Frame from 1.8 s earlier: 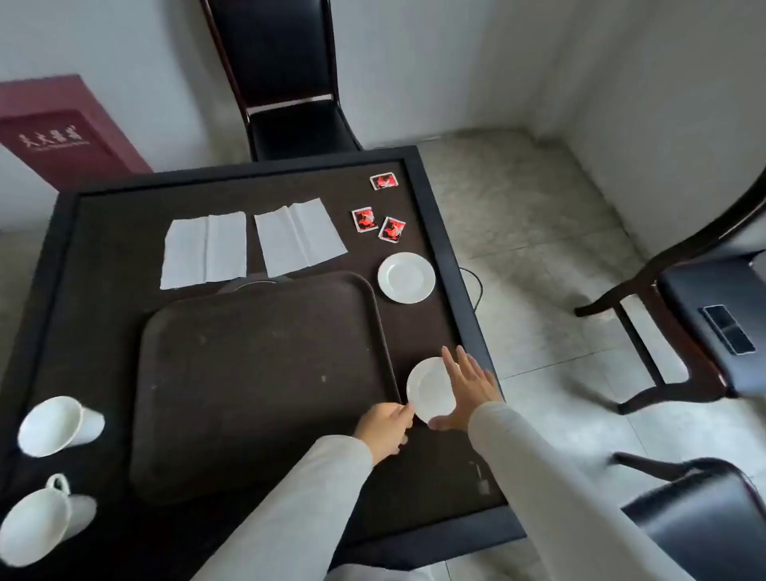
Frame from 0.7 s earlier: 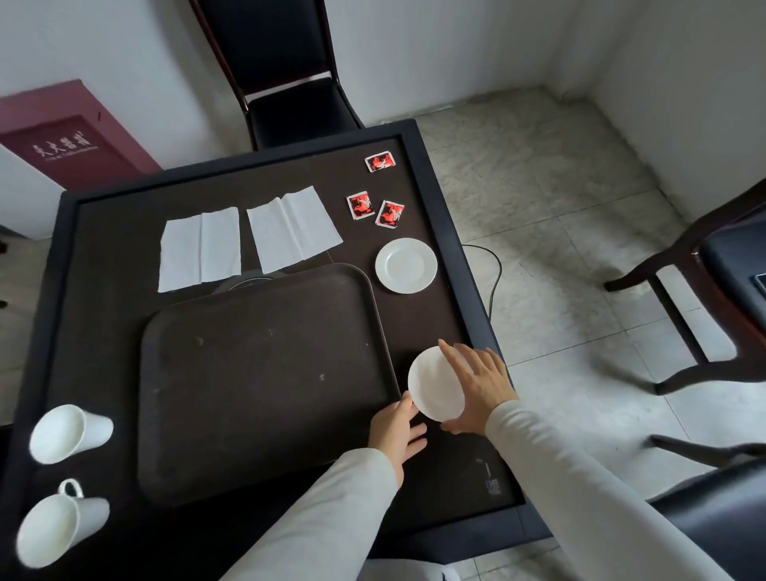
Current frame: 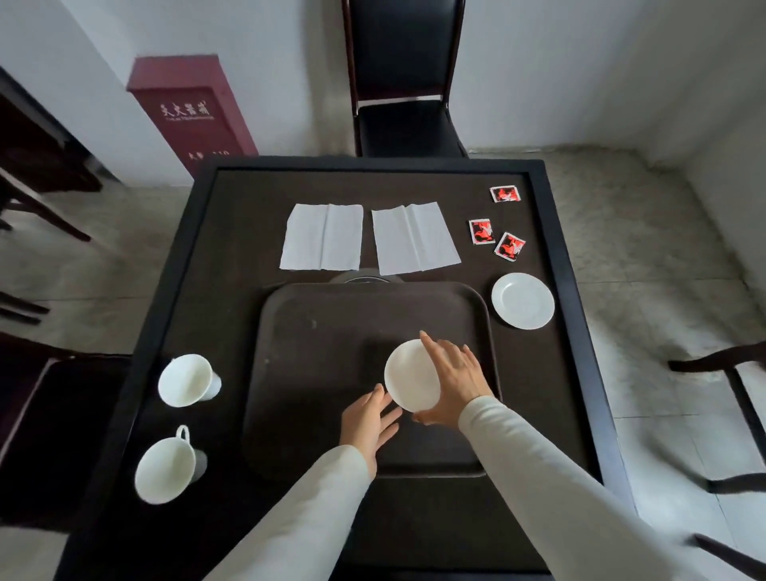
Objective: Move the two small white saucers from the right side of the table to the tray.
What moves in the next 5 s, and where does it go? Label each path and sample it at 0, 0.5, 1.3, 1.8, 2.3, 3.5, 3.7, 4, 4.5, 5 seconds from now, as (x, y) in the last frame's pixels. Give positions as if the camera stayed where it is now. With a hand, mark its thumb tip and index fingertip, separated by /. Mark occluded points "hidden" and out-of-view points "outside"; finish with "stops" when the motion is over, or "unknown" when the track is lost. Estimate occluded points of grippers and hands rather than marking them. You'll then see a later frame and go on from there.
small white saucer: (415, 375) (325, 339) (313, 332) stops
small white saucer: (523, 301) (523, 301) (523, 301) (523, 301) (523, 301) (522, 298) (519, 298) (519, 299) (522, 298) (501, 308)
left hand: (381, 387)/(383, 389) (293, 353)/(297, 351) (277, 348)/(281, 350) (284, 358)/(287, 362) (359, 361)/(359, 353) (523, 304)/(501, 296) (521, 305)/(495, 296) (521, 302)/(496, 294) (525, 306)/(501, 290) (497, 319)/(475, 306)
right hand: (411, 415)/(423, 331) (322, 379)/(336, 300) (308, 368)/(327, 296) (320, 370)/(340, 299) (410, 347)/(437, 306) (523, 334)/(539, 265) (519, 333)/(533, 264) (516, 331)/(531, 265) (517, 330)/(533, 266) (499, 343)/(512, 276)

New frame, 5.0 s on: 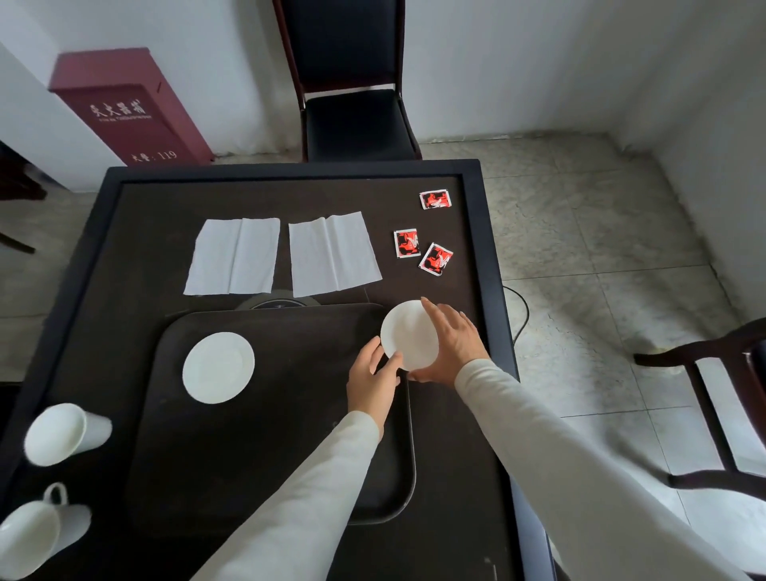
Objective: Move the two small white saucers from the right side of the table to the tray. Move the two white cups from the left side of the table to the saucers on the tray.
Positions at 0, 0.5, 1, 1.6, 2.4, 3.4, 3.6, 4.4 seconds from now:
small white saucer: (412, 335) (352, 360) (333, 360) (331, 362) (332, 363) stops
left hand: (399, 352)/(381, 336) (332, 380)/(324, 368) (310, 377)/(306, 367) (307, 381)/(304, 372) (308, 384)/(305, 375) (202, 452)/(200, 435) (131, 492)/(129, 472) outside
right hand: (408, 375)/(424, 298) (350, 404)/(360, 323) (325, 402)/(340, 328) (323, 404)/(339, 331) (326, 404)/(341, 331) (302, 440)/(318, 354) (254, 467)/(267, 375) outside/(46, 474)

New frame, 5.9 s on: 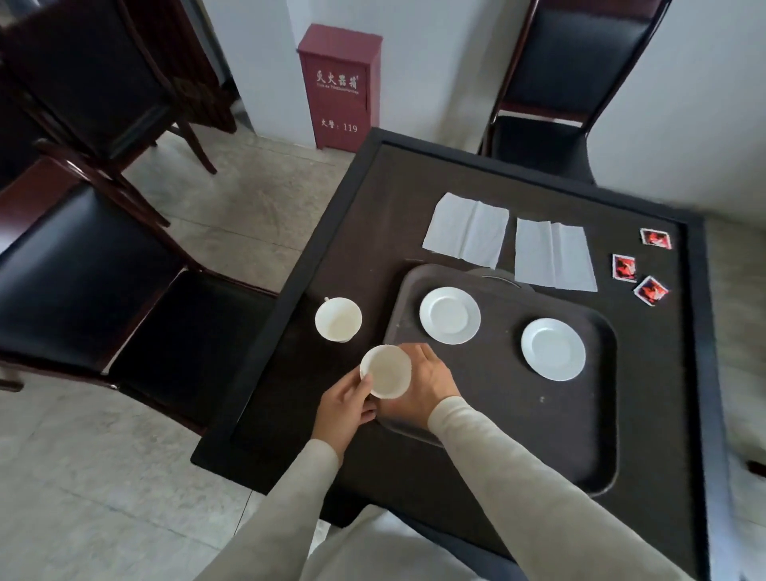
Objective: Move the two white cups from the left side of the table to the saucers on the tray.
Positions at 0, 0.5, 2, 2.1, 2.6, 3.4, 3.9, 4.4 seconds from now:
white cup with handle: (385, 371) (450, 337) (456, 308) stops
left hand: (373, 375)/(379, 367) (430, 329)/(434, 327) (437, 291)/(439, 288) (438, 292)/(439, 289) (438, 292)/(441, 288) (435, 292)/(438, 289) (393, 284)/(398, 286) (306, 289)/(311, 288)
right hand: (372, 396)/(389, 357) (424, 350)/(465, 329) (479, 314)/(474, 309) (480, 314)/(475, 309) (477, 315)/(475, 309) (477, 314)/(476, 311) (467, 306)/(477, 287) (374, 329)/(381, 305)

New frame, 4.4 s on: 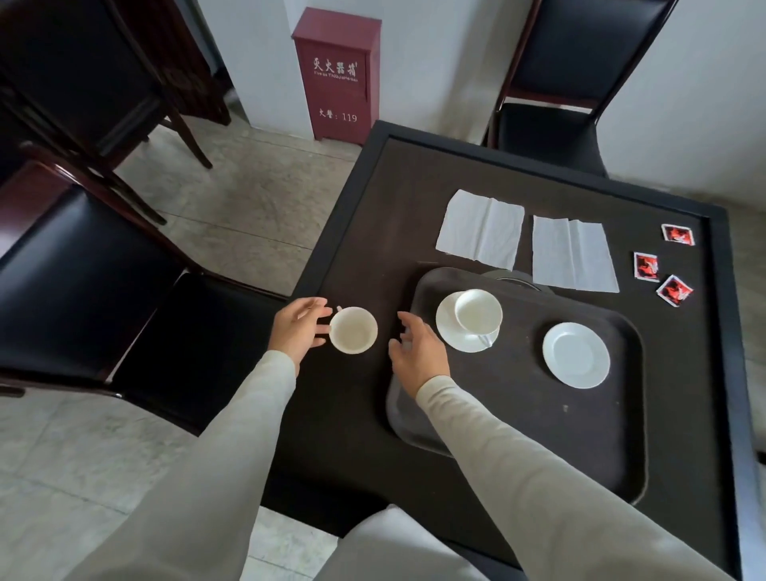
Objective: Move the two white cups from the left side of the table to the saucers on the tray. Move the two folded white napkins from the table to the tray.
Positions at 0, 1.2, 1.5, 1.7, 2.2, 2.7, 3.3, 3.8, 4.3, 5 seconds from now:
white cup with handle: (353, 331) (353, 332) (361, 337) (383, 340) (499, 355) (587, 359) (598, 350) (594, 352) (594, 351) (582, 354)
left hand: (320, 301)/(324, 299) (344, 303)/(345, 298) (348, 309)/(350, 303) (365, 313)/(366, 306) (474, 333)/(476, 329) (562, 347)/(565, 340) (580, 348)/(571, 337) (580, 352)/(567, 340) (579, 351)/(568, 341) (551, 282)/(548, 281)
right hand: (392, 342)/(398, 315) (341, 359)/(380, 309) (348, 363)/(378, 323) (369, 371)/(397, 326) (490, 384)/(520, 341) (596, 387)/(616, 354) (594, 373)/(621, 337) (592, 375)/(617, 338) (593, 374)/(616, 337) (613, 315)/(620, 305)

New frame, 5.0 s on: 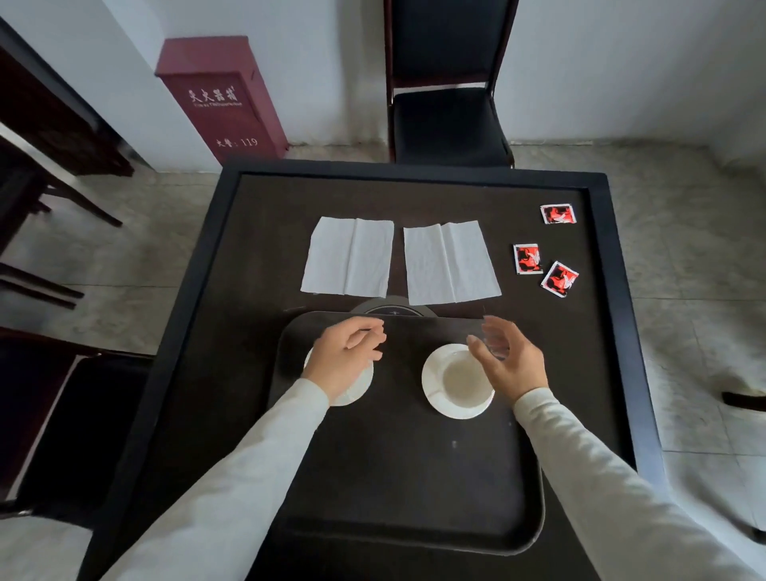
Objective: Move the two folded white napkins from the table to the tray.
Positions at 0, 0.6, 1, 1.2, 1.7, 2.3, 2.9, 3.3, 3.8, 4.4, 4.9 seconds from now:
white paper napkin: (349, 256) (349, 256) (348, 254) (347, 251) (337, 251) (329, 257) (330, 253) (352, 246) (409, 298) (500, 394) (367, 447)
left hand: (378, 327)/(383, 323) (360, 253)/(364, 255) (372, 257)/(369, 252) (374, 248)/(369, 250) (340, 244)/(343, 241) (305, 252)/(300, 243) (313, 244)/(312, 229) (326, 214)/(314, 188) (378, 238)/(383, 226) (464, 344)/(469, 334) (315, 439)/(317, 427)
right hand: (467, 340)/(481, 322) (390, 264)/(399, 259) (385, 258)/(386, 271) (379, 245)/(375, 261) (363, 231)/(353, 241) (346, 246)/(352, 248) (344, 245)/(342, 243) (354, 240)/(348, 241) (420, 273)/(399, 263) (561, 381)/(517, 370) (416, 440)/(416, 433)

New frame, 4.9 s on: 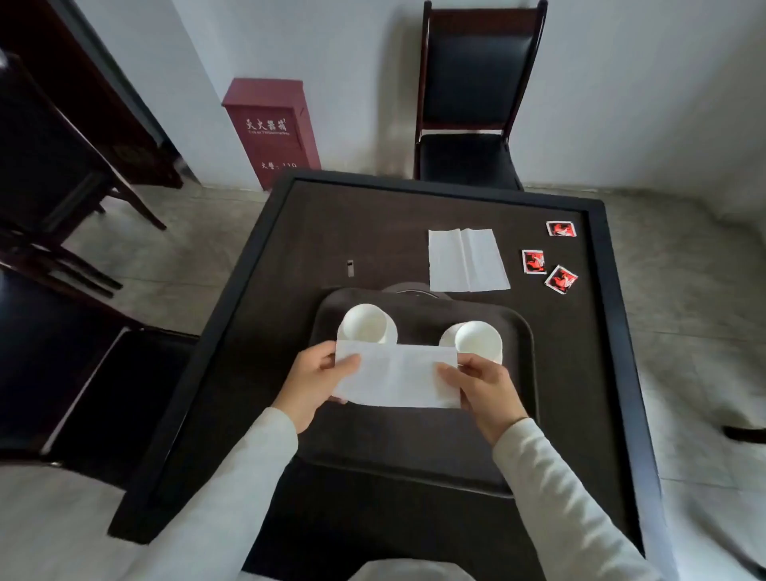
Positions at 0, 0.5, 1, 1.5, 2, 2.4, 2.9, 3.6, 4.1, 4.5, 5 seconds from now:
white paper napkin: (397, 375) (363, 409) (361, 420) (363, 418) (360, 418) (361, 419) (360, 427) (360, 427) (360, 427) hidden hidden
left hand: (360, 356)/(360, 351) (316, 414)/(321, 396) (310, 420)/(313, 393) (308, 422)/(310, 396) (302, 424)/(303, 401) (308, 426)/(308, 404) (312, 384)/(317, 372) (428, 222)/(432, 220) (481, 231)/(477, 237) (504, 246)/(489, 252) (482, 240)/(473, 251)
right hand: (439, 368)/(439, 364) (396, 404)/(398, 393) (389, 421)/(402, 404) (395, 423)/(409, 407) (398, 432)/(407, 415) (399, 433)/(406, 418) (411, 411)/(412, 409) (502, 273)/(497, 272) (507, 276)/(515, 273) (503, 279)/(507, 281) (484, 263)/(484, 267)

